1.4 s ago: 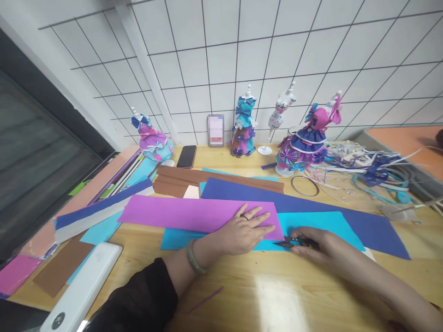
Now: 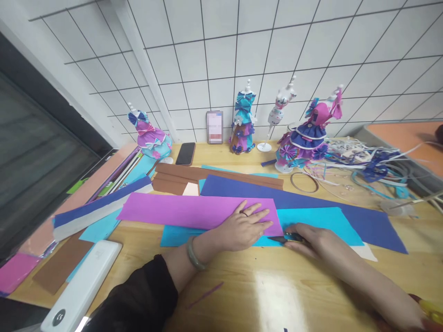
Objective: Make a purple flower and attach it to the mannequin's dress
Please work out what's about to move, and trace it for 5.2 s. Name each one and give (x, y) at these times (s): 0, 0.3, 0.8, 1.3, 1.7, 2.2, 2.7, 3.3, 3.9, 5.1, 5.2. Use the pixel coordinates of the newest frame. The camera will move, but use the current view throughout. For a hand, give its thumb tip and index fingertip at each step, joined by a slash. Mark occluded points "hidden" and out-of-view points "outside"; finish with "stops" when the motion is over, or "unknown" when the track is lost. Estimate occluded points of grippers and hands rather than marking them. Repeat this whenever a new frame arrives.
small black snip scissors: (285, 240) (283, 239) (282, 240) (280, 239) (278, 239) (277, 238) (274, 239) (274, 239) (272, 237) (262, 236) (262, 236)
left hand: (263, 235)/(273, 226) (263, 235)/(273, 226) (261, 233)/(275, 223) (263, 232)/(275, 220) (255, 226)/(274, 217) (253, 226)/(273, 217) (254, 225)/(273, 217) (256, 225)/(273, 216) (253, 226)/(273, 217) (251, 218)/(271, 212) (250, 218)/(271, 212)
right hand: (288, 243)/(285, 236) (286, 242)/(285, 239) (284, 243)/(283, 226) (281, 242)/(277, 222) (278, 243)/(275, 225) (280, 242)/(276, 227) (276, 242)/(274, 227) (275, 242)/(273, 226) (273, 242)/(271, 230) (263, 240)/(263, 226) (261, 240)/(263, 227)

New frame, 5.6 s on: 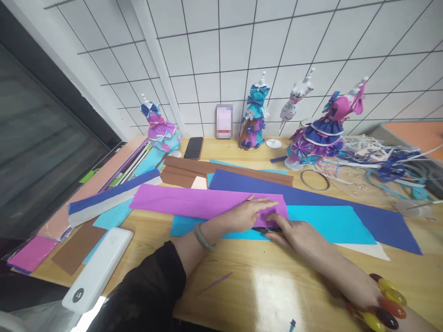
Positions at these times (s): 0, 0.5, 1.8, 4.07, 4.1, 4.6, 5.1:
long purple paper sheet: (210, 205) (210, 205) (245, 203) (243, 201) stops
small black snip scissors: (269, 230) (274, 233) (326, 200) (332, 224) (331, 225) (329, 223) (313, 224)
left hand: (260, 213)/(280, 207) (259, 212)/(280, 205) (264, 206)/(267, 198) (287, 205)/(284, 205) stops
right hand: (269, 234)/(271, 224) (276, 240)/(274, 226) (317, 202)/(316, 196) (330, 230)/(336, 228) (329, 231)/(335, 229) (327, 228)/(338, 227) (316, 228)/(310, 216)

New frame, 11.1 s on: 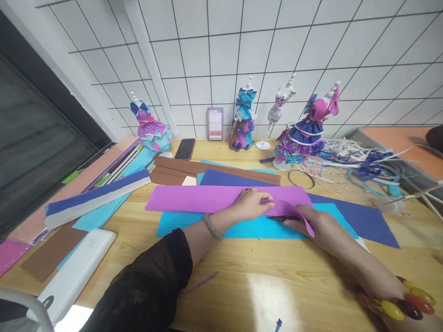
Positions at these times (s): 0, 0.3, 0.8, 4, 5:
small black snip scissors: (282, 219) (281, 219) (280, 219) (289, 225) (272, 215)
left hand: (276, 206)/(273, 203) (276, 206)/(273, 202) (276, 206)/(274, 203) (254, 203)/(254, 201) (255, 208)/(257, 198)
right hand: (288, 223)/(290, 222) (286, 222)/(287, 223) (287, 222)/(285, 224) (292, 233)/(291, 226) (273, 221)/(270, 216)

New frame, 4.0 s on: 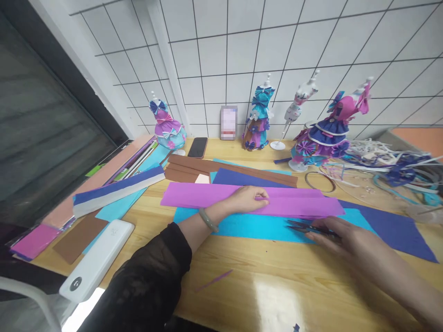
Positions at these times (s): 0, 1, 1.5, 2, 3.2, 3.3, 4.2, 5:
small black snip scissors: (307, 228) (288, 216) (285, 220) (285, 220) (280, 219) (279, 219) (277, 219) (271, 217)
left hand: (269, 203)/(269, 202) (271, 208)/(272, 198) (271, 215)/(271, 203) (274, 208)/(268, 209) (274, 208)/(267, 209) (274, 208)/(267, 209) (262, 212)/(246, 203) (259, 212)/(250, 208)
right hand: (311, 236)/(309, 229) (290, 223)/(286, 218) (286, 225)/(283, 221) (286, 226)/(283, 221) (281, 224)/(279, 221) (281, 224)/(280, 221) (280, 226)/(279, 220) (272, 223)/(272, 209)

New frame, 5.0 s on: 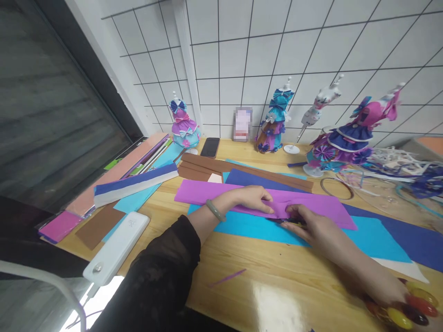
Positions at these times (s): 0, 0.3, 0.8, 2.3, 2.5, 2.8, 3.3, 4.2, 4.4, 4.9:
small black snip scissors: (285, 220) (286, 221) (286, 221) (283, 221) (283, 221) (281, 221) (277, 220) (277, 221) (274, 220) (272, 220)
left hand: (274, 214)/(264, 209) (274, 213)/(265, 210) (274, 213)/(261, 206) (274, 213)/(262, 208) (272, 216)/(270, 209) (268, 216)/(267, 210) (271, 214)/(260, 206) (258, 215)/(255, 208) (257, 213)/(248, 206) (256, 212)/(251, 210)
right hand: (286, 226)/(286, 212) (289, 227)/(287, 211) (287, 226)/(287, 211) (284, 225)/(282, 212) (284, 227)/(283, 211) (282, 225)/(280, 212) (278, 225)/(276, 210) (279, 226)/(277, 211) (277, 225)/(275, 210) (273, 223)/(271, 211)

